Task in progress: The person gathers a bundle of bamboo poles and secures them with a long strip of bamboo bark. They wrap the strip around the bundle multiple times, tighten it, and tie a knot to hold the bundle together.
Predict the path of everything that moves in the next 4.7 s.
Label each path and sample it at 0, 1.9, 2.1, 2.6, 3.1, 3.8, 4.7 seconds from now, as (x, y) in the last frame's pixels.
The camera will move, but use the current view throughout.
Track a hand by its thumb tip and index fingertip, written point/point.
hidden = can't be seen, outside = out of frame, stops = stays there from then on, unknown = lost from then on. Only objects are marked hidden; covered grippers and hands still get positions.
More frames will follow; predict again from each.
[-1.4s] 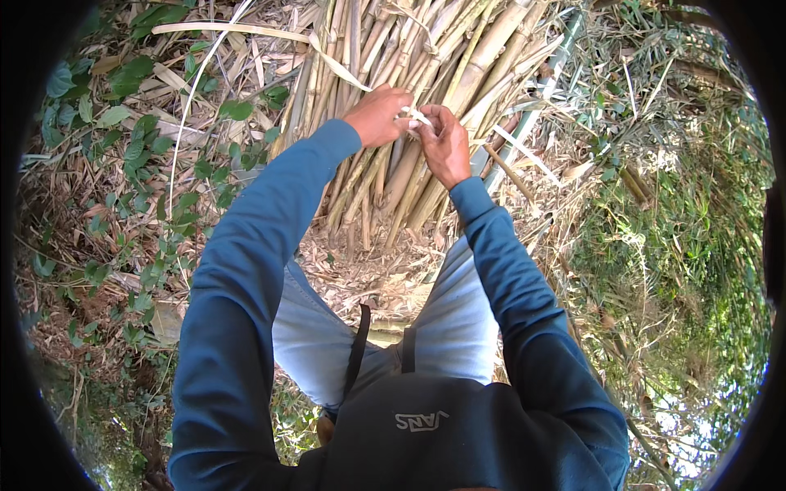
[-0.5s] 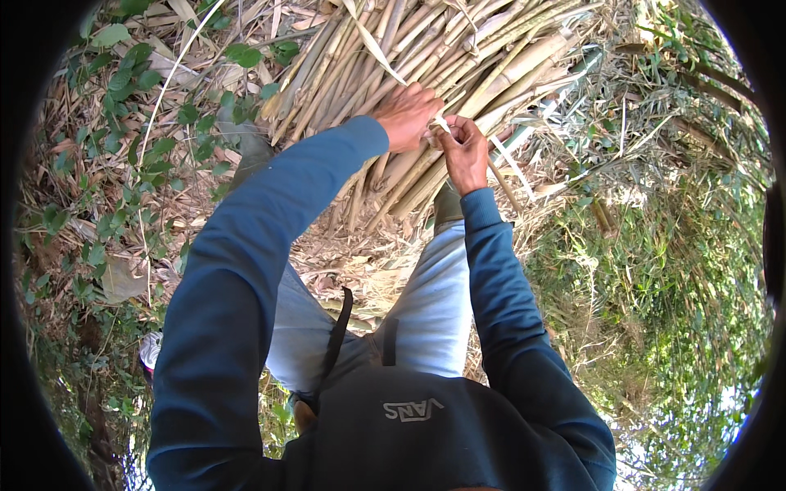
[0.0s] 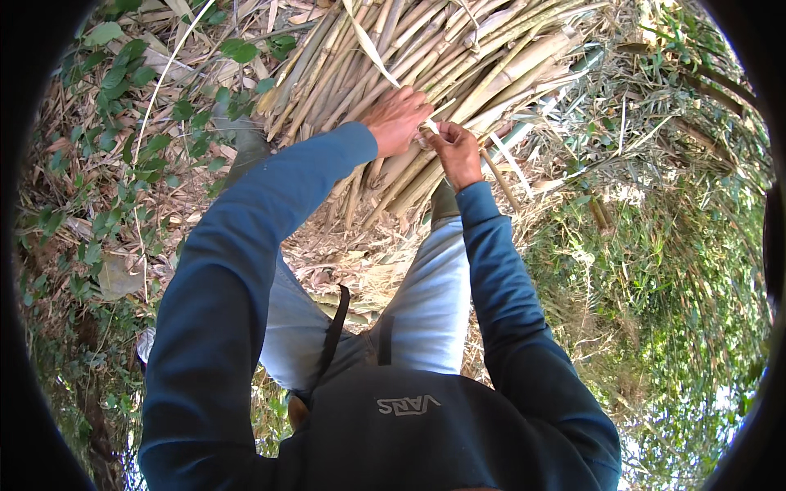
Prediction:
left hand: (416, 132)/(428, 109) (420, 130)/(420, 130) (416, 126)/(418, 125) (404, 131)/(421, 120) (410, 127)/(423, 118) (404, 119)/(427, 109) (427, 90)/(424, 102)
right hand: (429, 132)/(431, 130) (455, 136)/(462, 127) (421, 147)/(435, 122) (421, 136)/(431, 122) (417, 143)/(434, 122) (415, 143)/(424, 159) (424, 145)/(416, 154)

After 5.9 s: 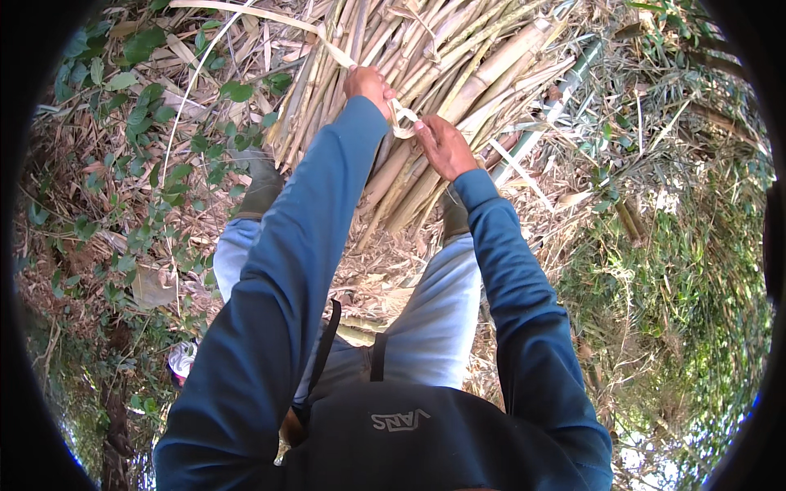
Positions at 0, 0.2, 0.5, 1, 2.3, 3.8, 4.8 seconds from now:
long pale bamboo bark strip: (402, 118) (401, 109) (384, 108) (406, 112) (352, 139) (424, 159) (392, 143)
left hand: (360, 69)/(373, 70) (362, 57)/(369, 58) (347, 67)/(337, 68) (363, 47)/(369, 52) (306, 97)/(305, 109) (353, 36)/(336, 26) outside
right hand: (420, 125)/(422, 127) (424, 119)/(431, 131) (415, 134)/(423, 149) (449, 143)/(453, 152) (514, 207)/(512, 214) (501, 203)/(505, 207) (496, 205)/(493, 213)

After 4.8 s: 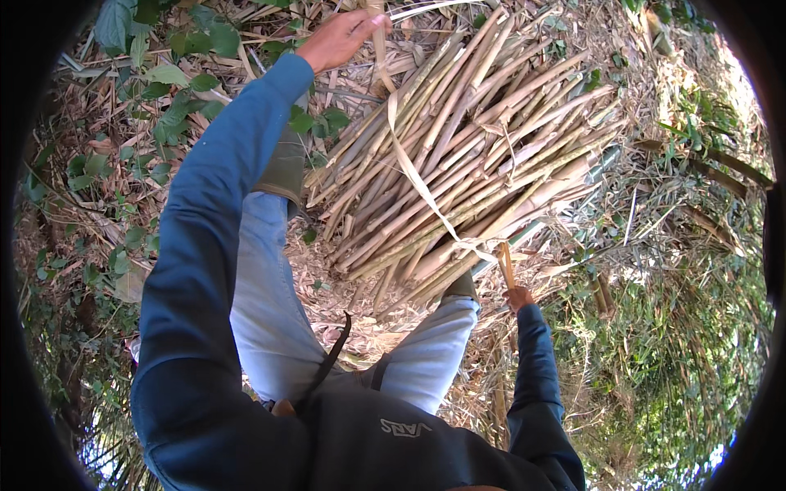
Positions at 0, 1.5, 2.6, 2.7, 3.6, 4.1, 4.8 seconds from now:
long pale bamboo bark strip: (461, 243) (472, 281) (450, 265) (462, 281) (474, 288) (472, 276) (474, 263)
left hand: (387, 23)/(390, 25) (333, 180)/(369, 199) (332, 200)/(378, 230) (344, 202)/(386, 239) (341, 233)/(376, 262) (344, 209)/(372, 240) (393, 155)/(409, 186)
right hand: (512, 291)/(507, 297) (515, 322)/(515, 333) (513, 320)/(514, 323) (523, 334)/(519, 343) (515, 358)/(511, 365) (504, 351)/(502, 353) (483, 342)/(483, 344)

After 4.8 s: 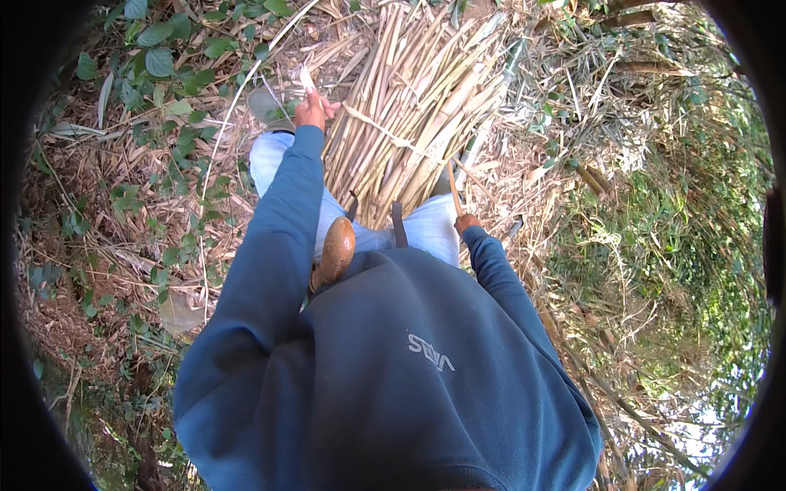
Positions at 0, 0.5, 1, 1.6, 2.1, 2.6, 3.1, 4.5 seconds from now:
thin brown bamboo pole: hidden hidden hidden hidden (500, 187) (500, 187) (500, 187) (477, 203)
left hand: (308, 89)/(327, 104) (320, 107)/(346, 120) (331, 110)/(351, 128) (301, 104)/(324, 124) (403, 144)/(398, 160) (387, 175)/(377, 178) (381, 177)/(373, 184) (391, 192)/(380, 201)
right hand: (458, 218)/(461, 223) (465, 187)/(464, 198) (478, 199)/(477, 210) (450, 193)/(449, 201) (413, 182)/(407, 191) (453, 193)/(440, 176) (634, 380)/(643, 390) (499, 252)/(498, 252)

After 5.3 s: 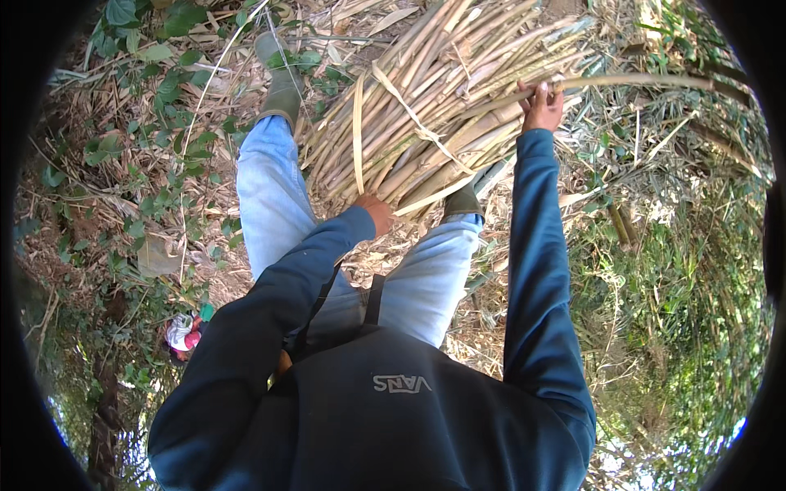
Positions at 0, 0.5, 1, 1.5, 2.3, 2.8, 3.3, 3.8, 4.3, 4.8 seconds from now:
long pale bamboo bark strip: (426, 134) (430, 137) (429, 139) (432, 141) (432, 140) (429, 139) (432, 135) (451, 155) (437, 145) (431, 153)
thin brown bamboo pole: (602, 81) (547, 88) (523, 87) (526, 89) (517, 92) (511, 92) hidden hidden hidden hidden
left hand: (389, 221)/(380, 221) (392, 226)/(385, 226) (389, 230)/(382, 233) (388, 231)/(383, 232) (390, 230)/(385, 234) (391, 230)/(386, 233) (414, 211)/(396, 210) (388, 86)/(386, 114) (302, 123)/(333, 129) (358, 120)/(390, 132)
right hand: (542, 84)/(545, 84) (468, 121)/(474, 138) (524, 74)/(545, 95) (549, 67)/(549, 84) (527, 72)/(530, 88) (523, 93)/(526, 93) (423, 215)/(429, 203) (511, 224)/(501, 225) (502, 224)/(491, 234) (499, 217)/(495, 229)

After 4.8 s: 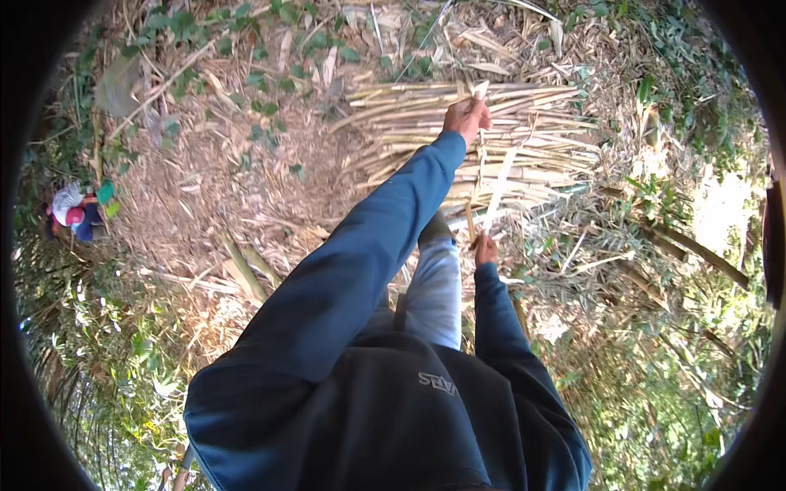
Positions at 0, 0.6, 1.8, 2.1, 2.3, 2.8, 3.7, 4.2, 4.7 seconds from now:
long pale bamboo bark strip: (481, 152) (472, 147) (490, 165) (491, 163) (488, 157) (479, 151) (493, 143) (493, 133) (481, 121)
bundle of bamboo poles: (476, 147) (476, 147) (483, 148) (481, 149) (482, 140) (477, 141) (489, 138) (497, 128) (482, 125)
left hand: (479, 94)/(486, 117) (409, 112)/(417, 134) (437, 140)/(437, 154) (452, 140)/(449, 154) (453, 137)/(452, 152) (436, 138)/(440, 155) (450, 105)/(456, 129) (464, 93)/(468, 115) (446, 108)/(438, 129)
right hand: (484, 232)/(474, 242) (489, 216)/(474, 228) (466, 258)/(459, 256) (472, 260)/(464, 256) (469, 260)/(462, 256) (486, 241)/(475, 249) (511, 195)/(501, 210) (516, 216)/(503, 225) (515, 231)/(495, 242)

